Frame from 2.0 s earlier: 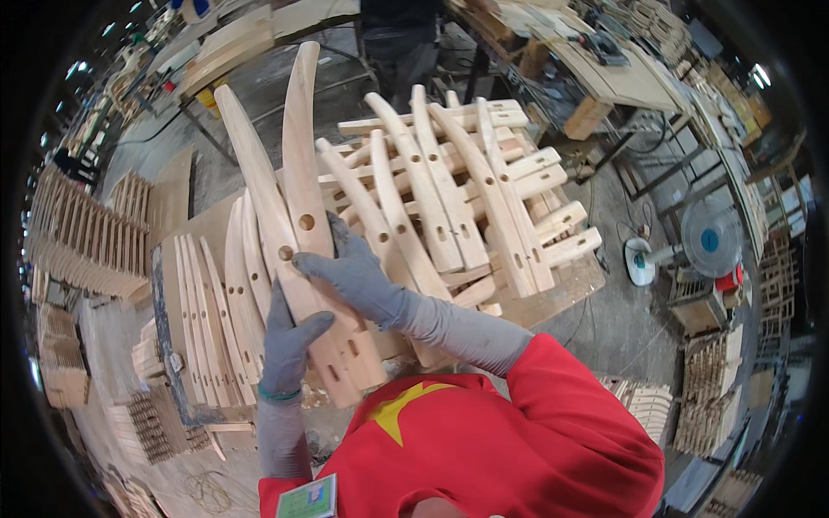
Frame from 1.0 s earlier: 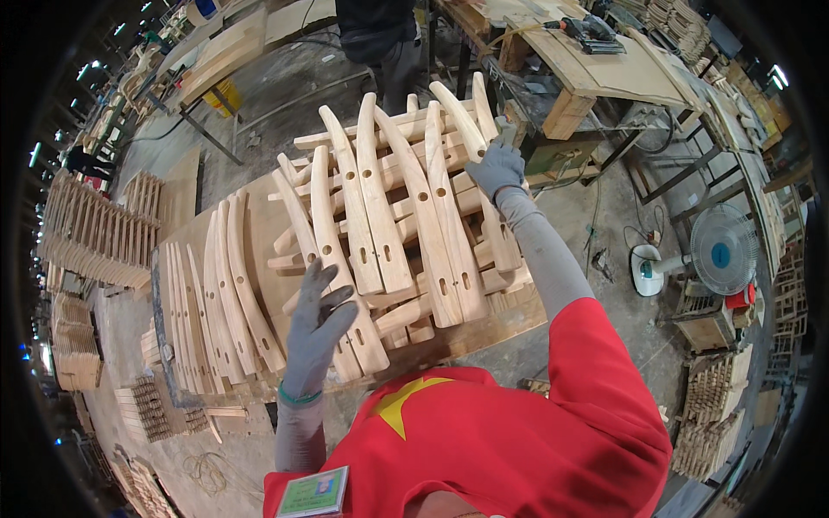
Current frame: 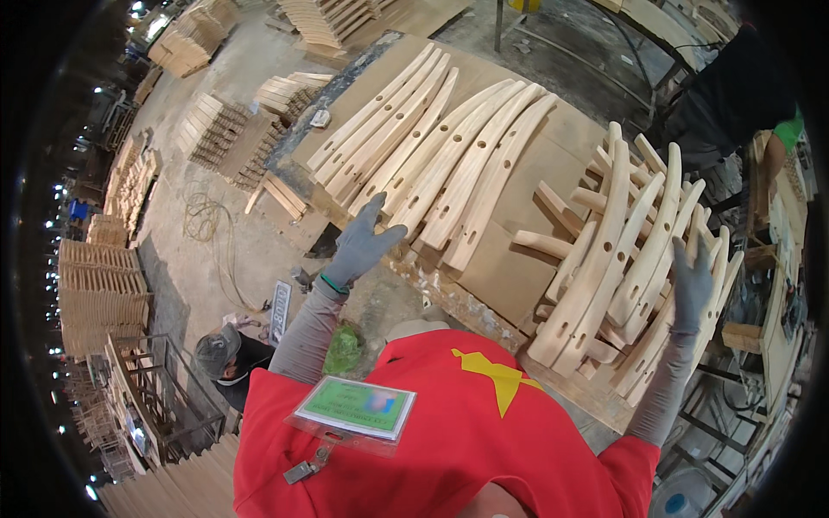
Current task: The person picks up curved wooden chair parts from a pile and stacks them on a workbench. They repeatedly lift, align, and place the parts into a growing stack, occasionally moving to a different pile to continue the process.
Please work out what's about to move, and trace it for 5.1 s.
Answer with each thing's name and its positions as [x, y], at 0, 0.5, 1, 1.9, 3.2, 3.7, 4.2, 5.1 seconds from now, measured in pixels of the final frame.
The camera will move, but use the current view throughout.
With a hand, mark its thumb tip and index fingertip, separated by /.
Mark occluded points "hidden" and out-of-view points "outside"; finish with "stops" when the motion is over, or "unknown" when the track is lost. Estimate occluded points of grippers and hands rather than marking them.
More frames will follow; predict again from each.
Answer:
pair of curved wooden chair parts: hidden hidden [460, 140] [463, 135] [461, 132] [467, 132] [460, 126] [560, 147]
pair of curved wooden chair parts: hidden hidden hidden hidden hidden [464, 139] [456, 134] [546, 163]
left hand: [404, 229]/[379, 194] [380, 151]/[356, 118] [421, 167]/[405, 119] [420, 152]/[411, 137] [438, 178]/[424, 136] [443, 159]/[430, 145] [431, 129]/[448, 140] [507, 153]/[543, 144]
right hand: [676, 243]/[698, 235] [494, 187]/[515, 187] [477, 179]/[513, 178] [476, 180]/[490, 176] [461, 171]/[491, 174] [453, 168]/[480, 164] [439, 148]/[469, 142] [529, 175]/[608, 133]

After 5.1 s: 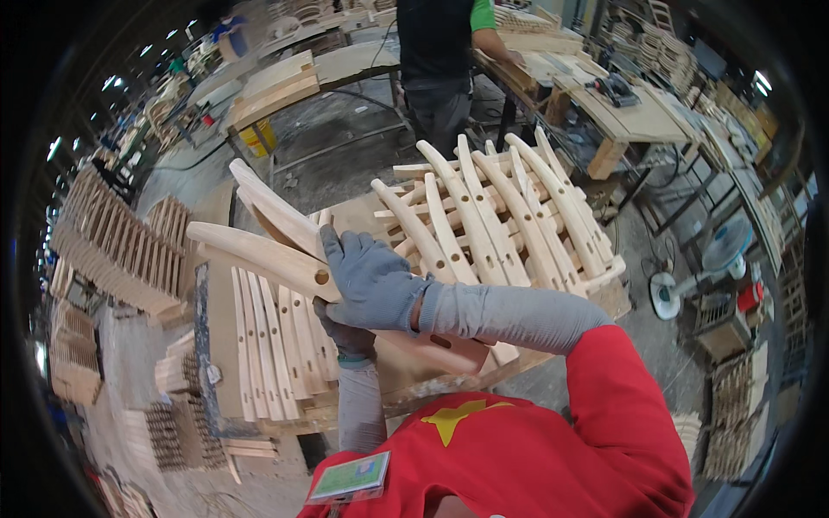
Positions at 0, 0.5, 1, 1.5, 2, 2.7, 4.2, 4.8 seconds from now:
pair of curved wooden chair parts: [330, 265] [460, 170] [450, 168] [455, 169] [455, 166] [453, 168] [477, 154] [477, 154]
pair of curved wooden chair parts: [334, 284] [384, 289] [354, 293] [369, 289] [385, 290] [391, 313] [401, 275] [527, 201]
pair of curved wooden chair parts: hidden [383, 303] [355, 310] [366, 306] [379, 308] [386, 330] [393, 294] [429, 268]
left hand: [312, 303]/[329, 269] [372, 324]/[389, 284] [351, 335]/[360, 281] [363, 327]/[374, 279] [372, 335]/[382, 278] [381, 361]/[386, 299] [390, 321]/[391, 271] [434, 282]/[431, 254]
right hand: [327, 307]/[339, 228] [471, 196]/[445, 151] [456, 188]/[433, 157] [454, 193]/[437, 153] [456, 194]/[438, 153] [457, 190]/[445, 159] [458, 199]/[439, 174] [538, 235]/[507, 191]

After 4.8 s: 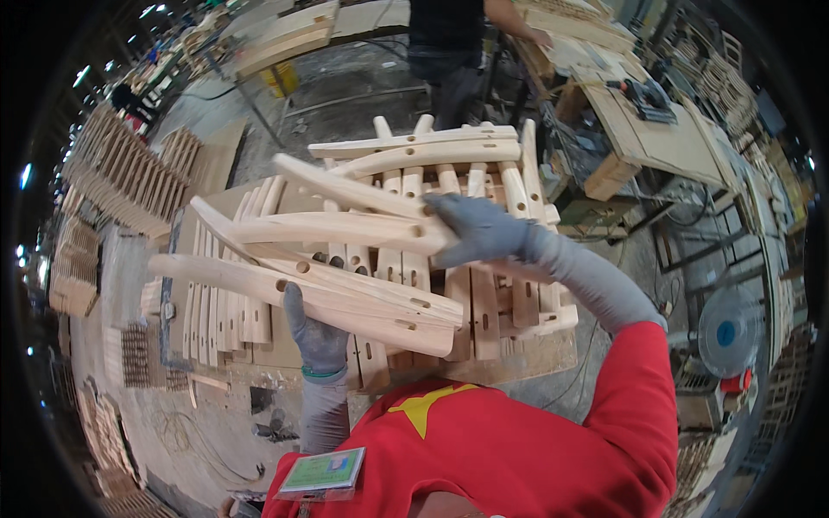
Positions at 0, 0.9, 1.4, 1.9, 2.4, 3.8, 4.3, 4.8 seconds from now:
pair of curved wooden chair parts: [411, 146] [411, 146] [413, 147] [439, 128] [457, 133] stops
pair of curved wooden chair parts: [422, 223] [467, 189] [411, 172] stops
pair of curved wooden chair parts: [293, 277] [270, 278] [268, 285] [240, 306] [259, 283] [357, 281] [452, 226] [451, 224]
left hand: [287, 295]/[305, 261] [298, 299]/[271, 272] [266, 304]/[270, 272] [232, 320]/[241, 286] [252, 298]/[261, 268] [370, 296]/[371, 273] [293, 296]/[302, 276] [257, 366]/[255, 348]
right hand: [440, 265]/[427, 198] [476, 215]/[466, 169] [429, 166]/[417, 131] [441, 154]/[433, 119] [456, 161]/[447, 117] [395, 331]/[373, 262] [477, 253]/[465, 199] [489, 251]/[476, 197]

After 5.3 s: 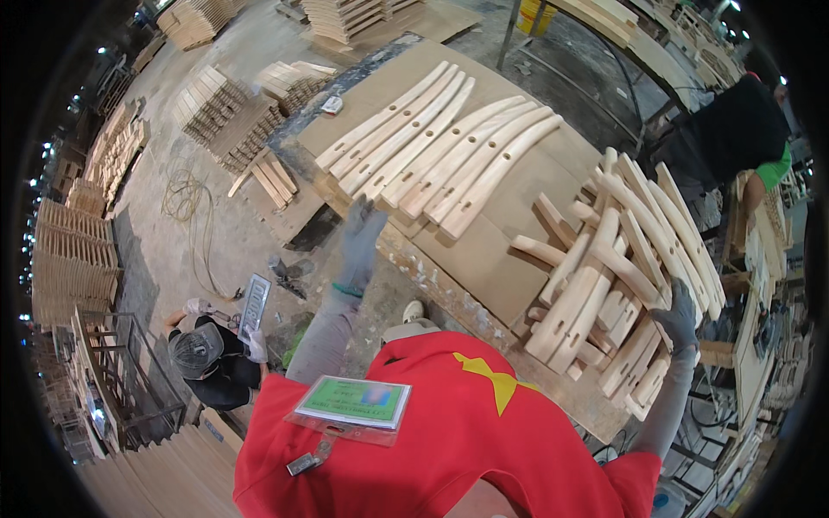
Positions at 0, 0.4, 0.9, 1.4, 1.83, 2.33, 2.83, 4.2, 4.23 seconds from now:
pair of curved wooden chair parts: [661, 231] [661, 231] [661, 231] [661, 231] [661, 231] [661, 231] [661, 231] [653, 256] [653, 255]
pair of curved wooden chair parts: [648, 275] [648, 275] [648, 275] [648, 275] [648, 275] [648, 275] [646, 297] [641, 307] [641, 307]
pair of curved wooden chair parts: hidden [512, 159] [500, 160] [478, 193] [603, 298] [654, 365] [647, 351] stops
left hand: [379, 211]/[365, 193] [370, 146]/[357, 138] [361, 149]/[361, 155] [438, 208]/[448, 210] [551, 251]/[548, 206] [582, 348]/[585, 347] [599, 363]/[633, 339] stops
right hand: [652, 308]/[671, 269] [473, 211]/[487, 203] [444, 205]/[449, 207] [421, 276]/[438, 255] [558, 340]/[603, 293] [611, 377]/[633, 336] [635, 312]/[654, 274] [649, 279]/[663, 246] [650, 279]/[663, 246]

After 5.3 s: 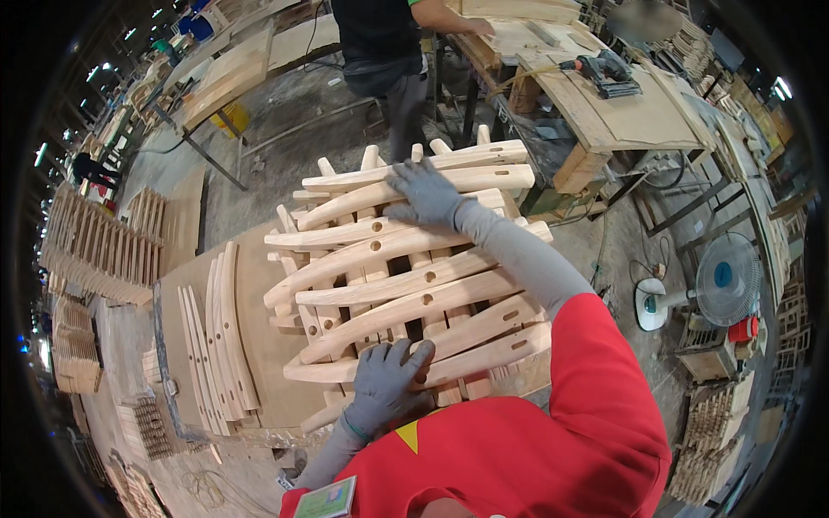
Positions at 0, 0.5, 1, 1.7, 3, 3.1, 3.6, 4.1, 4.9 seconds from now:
pair of curved wooden chair parts: [421, 363] [427, 355] [439, 345] [497, 329] stops
pair of curved wooden chair parts: hidden hidden hidden [202, 362] [298, 284] [301, 286] [300, 291] [302, 284] [296, 293]
left hand: [423, 391]/[428, 344] [393, 397]/[382, 355] [393, 395]/[373, 357] [218, 399]/[202, 395] [321, 384]/[306, 355] [319, 379]/[301, 356] [362, 422]/[317, 370] [366, 418]/[330, 372] [234, 402]/[229, 391]
right hand: [390, 217]/[391, 176] [543, 136]/[530, 134] [522, 166]/[514, 152] [236, 404]/[240, 378] [322, 365]/[354, 322] [330, 358]/[351, 324] [331, 360]/[352, 316] [314, 348]/[337, 305] [235, 378]/[251, 364]

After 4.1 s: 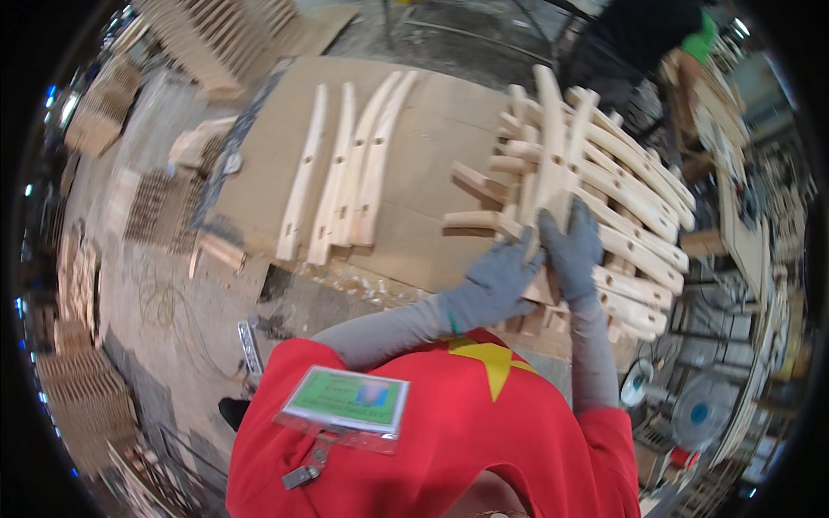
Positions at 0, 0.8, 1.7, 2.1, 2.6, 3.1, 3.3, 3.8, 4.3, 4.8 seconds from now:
pair of curved wooden chair parts: hidden [349, 153] [632, 213] [620, 213] stops
pair of curved wooden chair parts: hidden [350, 154] [350, 154] [350, 154] [350, 154] [358, 157] [383, 183] [421, 126] [645, 185] [628, 186]
left hand: [535, 307]/[541, 247] [328, 215]/[319, 202] [575, 330]/[580, 249] [559, 345]/[585, 300] [449, 237]/[443, 208] [377, 226]/[333, 193] [381, 252]/[363, 224] [399, 256]/[386, 191] [614, 288]/[616, 217] [547, 298]/[525, 242]
right hand: [543, 217]/[577, 199] [354, 191]/[377, 189] [614, 247]/[617, 222] [609, 236]/[607, 229] [609, 236]/[624, 226] [375, 237]/[394, 219] [376, 212]/[384, 207] [401, 215]/[423, 189] [631, 189]/[662, 195] [621, 194]/[634, 195]

